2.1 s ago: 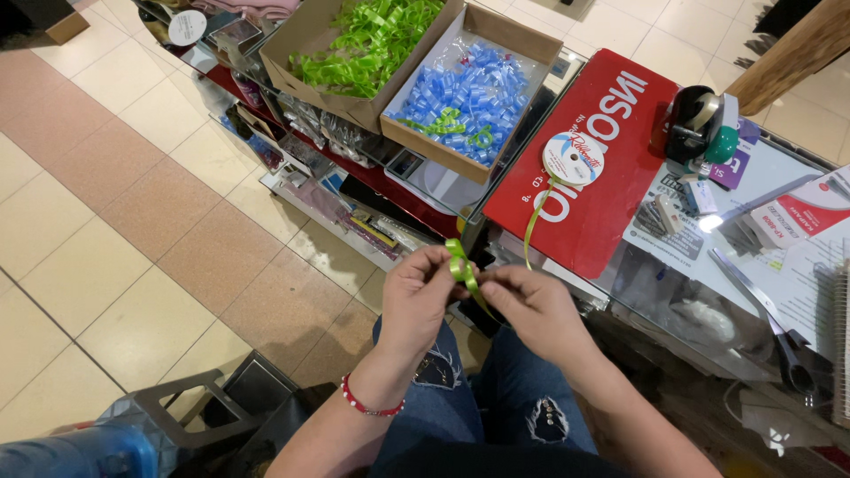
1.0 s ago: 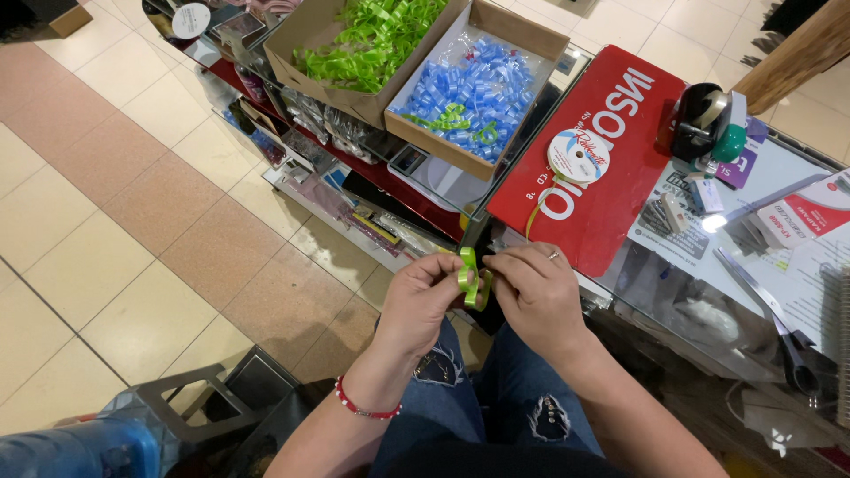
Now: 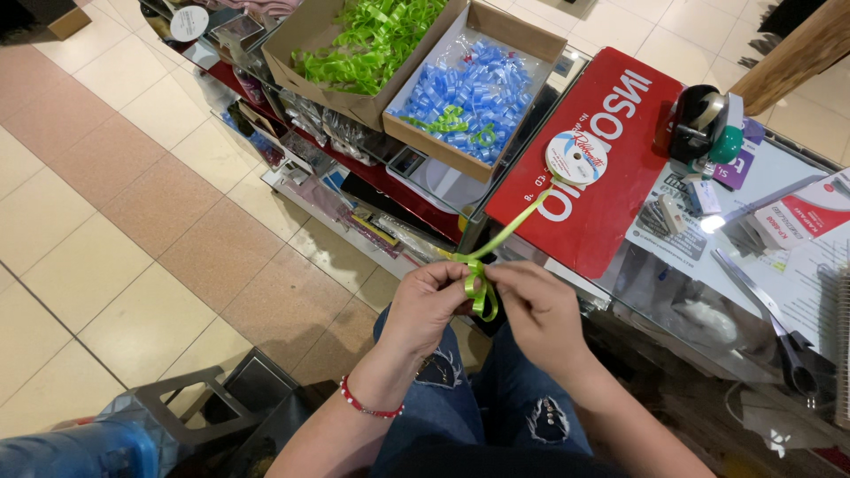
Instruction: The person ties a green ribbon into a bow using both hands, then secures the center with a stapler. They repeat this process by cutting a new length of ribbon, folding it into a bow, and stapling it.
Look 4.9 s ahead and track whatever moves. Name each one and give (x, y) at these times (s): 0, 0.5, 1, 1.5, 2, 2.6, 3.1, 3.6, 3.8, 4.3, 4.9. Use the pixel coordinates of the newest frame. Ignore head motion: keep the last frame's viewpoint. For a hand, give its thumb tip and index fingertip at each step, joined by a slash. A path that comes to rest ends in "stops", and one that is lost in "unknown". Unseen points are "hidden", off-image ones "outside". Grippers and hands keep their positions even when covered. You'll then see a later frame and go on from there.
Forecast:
green ribbon bow: (478, 287) (484, 279) (486, 281) (485, 282) (488, 281) (499, 287) (487, 288) (487, 305) (485, 310) (419, 325) (303, 373)
left hand: (486, 280)/(479, 279) (486, 277)/(482, 276) (488, 276)/(484, 272) (489, 280)/(484, 274) (490, 283)/(491, 279) (494, 288)/(491, 282) (495, 286)/(493, 282) (494, 303)/(490, 295) (492, 307)/(489, 301) (424, 317)/(432, 308) (311, 366)/(327, 357)
right hand: (500, 283)/(484, 272) (493, 285)/(499, 263) (489, 285)/(497, 261) (492, 287)/(494, 262) (495, 288)/(500, 260) (498, 289)/(505, 264) (501, 287)/(505, 265) (490, 250)/(486, 239) (493, 252)/(488, 239) (556, 204)/(574, 175) (562, 198)/(587, 172)

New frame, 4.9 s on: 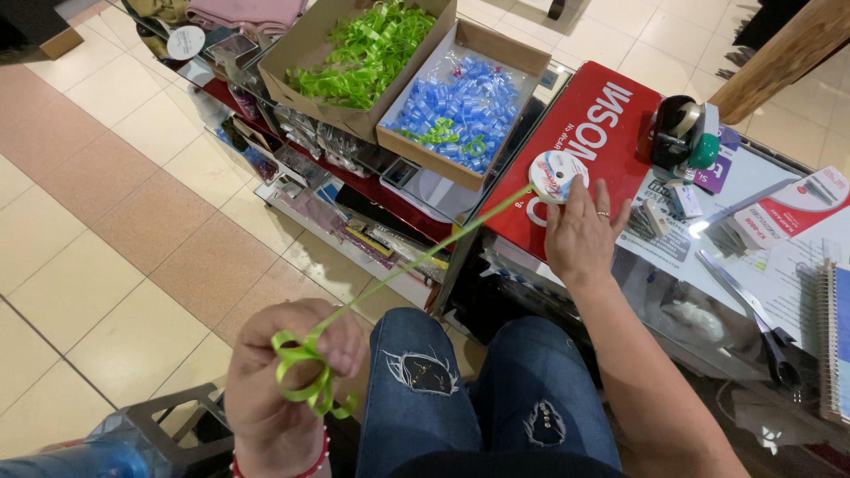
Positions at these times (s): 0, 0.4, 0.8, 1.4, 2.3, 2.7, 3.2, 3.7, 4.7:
green ribbon bow: (308, 372) (310, 380) (438, 319) (455, 319) (478, 278) (476, 278) (474, 282) (479, 284) (489, 285)
left hand: (316, 365)/(331, 356) (322, 368)/(339, 358) (448, 316)/(446, 309) (467, 313)/(460, 305) (477, 281)/(477, 275) (476, 278)/(477, 273) (478, 280)/(471, 276) (483, 282)/(480, 278) (488, 286)/(482, 282)
right hand: (551, 204)/(574, 179) (552, 203)/(581, 174) (476, 272)/(481, 230) (474, 275)/(467, 262) (487, 283)/(488, 274) (486, 285)/(484, 269) (485, 290)/(480, 266) (486, 284)/(484, 274) (487, 286)/(488, 281)

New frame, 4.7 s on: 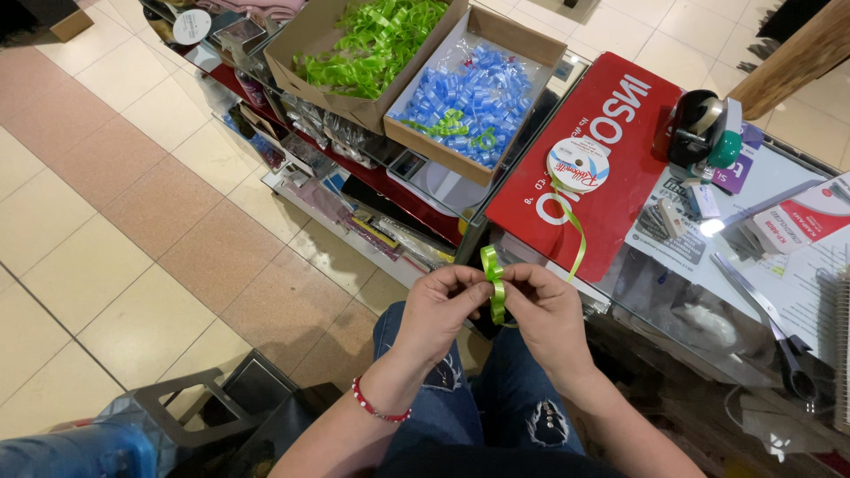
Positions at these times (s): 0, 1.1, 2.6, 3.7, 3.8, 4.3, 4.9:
right hand: (492, 285)/(494, 280) (492, 281)/(491, 281) (493, 278)/(494, 283) (499, 288)/(493, 298) (497, 287)/(491, 296) (510, 284)/(505, 288) (510, 288)/(507, 294)

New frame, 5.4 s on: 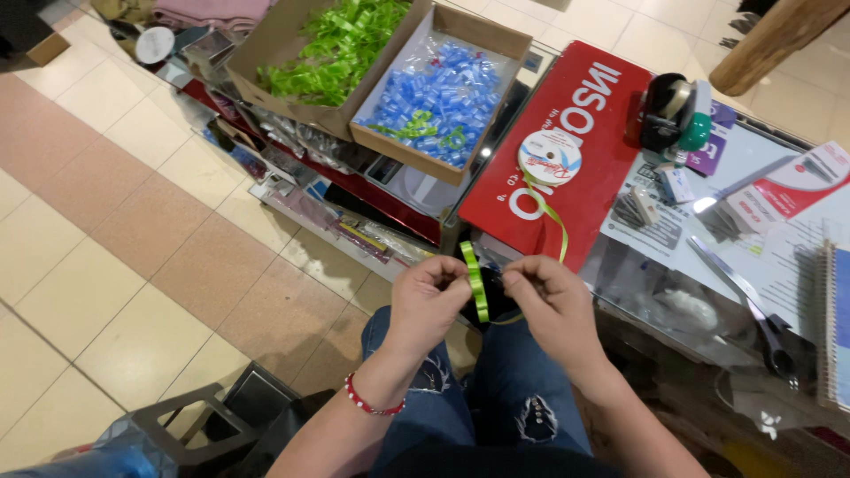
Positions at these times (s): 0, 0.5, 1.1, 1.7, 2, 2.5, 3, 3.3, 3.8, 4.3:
green ribbon bow: (474, 281) (474, 268) (490, 276) (479, 281) (481, 286) (487, 292) (491, 296) (492, 297) (498, 289) (490, 290)
small white stapler: (644, 206) (648, 208) (607, 230) (523, 277) (516, 282) (521, 287) (522, 289) (522, 288) (526, 284) (520, 292)
left hand: (467, 280)/(470, 275) (469, 267)/(471, 261) (484, 275)/(487, 271) (471, 282)/(474, 277) (474, 286)/(477, 280) (483, 290)/(487, 284) (485, 293)/(489, 287) (485, 295)/(488, 288) (490, 294)/(491, 276) (496, 297)/(490, 291)
right hand: (510, 276)/(504, 275) (641, 222)/(652, 211) (605, 242)/(605, 223) (525, 286)/(525, 262) (511, 288)/(515, 265) (516, 294)/(516, 270) (509, 296)/(509, 273) (508, 295)/(508, 275) (513, 290)/(509, 276) (507, 295)/(503, 279)

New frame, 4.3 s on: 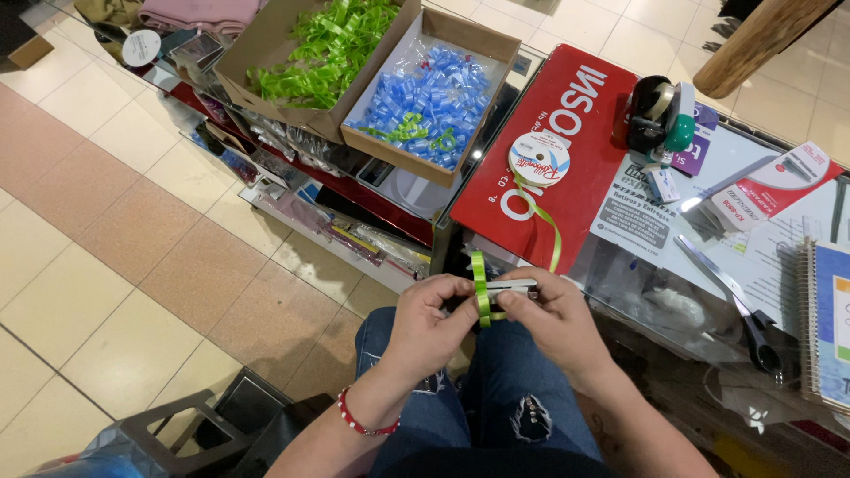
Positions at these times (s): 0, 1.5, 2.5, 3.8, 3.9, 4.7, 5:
green ribbon bow: (481, 289) (428, 255) (272, 278) (316, 258) (313, 260) (300, 266) (304, 268)
small white stapler: (510, 291) (604, 213) stops
black-handled scissors: (740, 305) (740, 305) (737, 306) (720, 310) (718, 311) (421, 341) (411, 338)
left hand: (486, 296)/(481, 291) (448, 259)/(456, 251) (286, 271)/(292, 262) (315, 255)/(323, 247) (315, 256)/(323, 247) (304, 262)/(310, 256) (311, 264)/(315, 258)
right hand: (497, 295)/(494, 278) (598, 230)/(616, 199) (736, 324)/(740, 323) unknown

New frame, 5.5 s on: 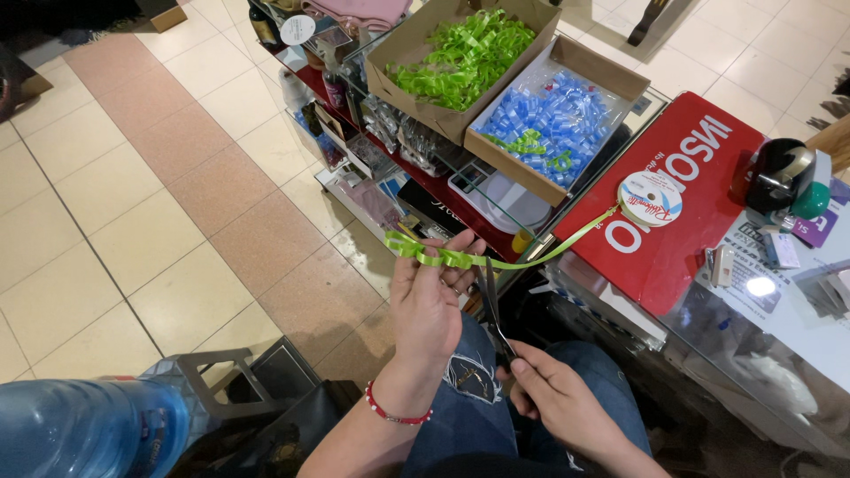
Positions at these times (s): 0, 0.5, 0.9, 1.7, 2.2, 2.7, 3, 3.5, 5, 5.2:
green ribbon bow: (428, 252) (430, 255) (427, 232) hidden hidden hidden hidden hidden hidden hidden
white ribbon spool: (649, 199) (649, 199) (649, 199) (649, 199) (649, 199) (649, 199) (646, 202) (654, 199) (699, 187) (699, 187)
black-handled scissors: (495, 328) (492, 322) (673, 343) (772, 374) (830, 393) (845, 391) stops
green ribbon strand: hidden (643, 290) (643, 290) (643, 290) (643, 290) (621, 287) (607, 287) (563, 308) (529, 342) (542, 321)
left hand: (433, 250)/(442, 247) (435, 253)/(443, 249) (429, 230)/(442, 224) (454, 70)/(436, 56) (631, 252)/(638, 247) (611, 262)/(613, 262) (597, 265)/(600, 264) (532, 281)/(538, 281) (487, 308)/(497, 308) (514, 333)/(537, 305)
right hand: (517, 361)/(494, 341) (518, 362)/(499, 343) (668, 370)/(676, 343) (810, 418)/(846, 407) (829, 424)/outside (687, 261)/(688, 230) (628, 223)/(631, 193) (646, 219)/(650, 193) (597, 374)/(591, 395) (579, 372)/(565, 387)

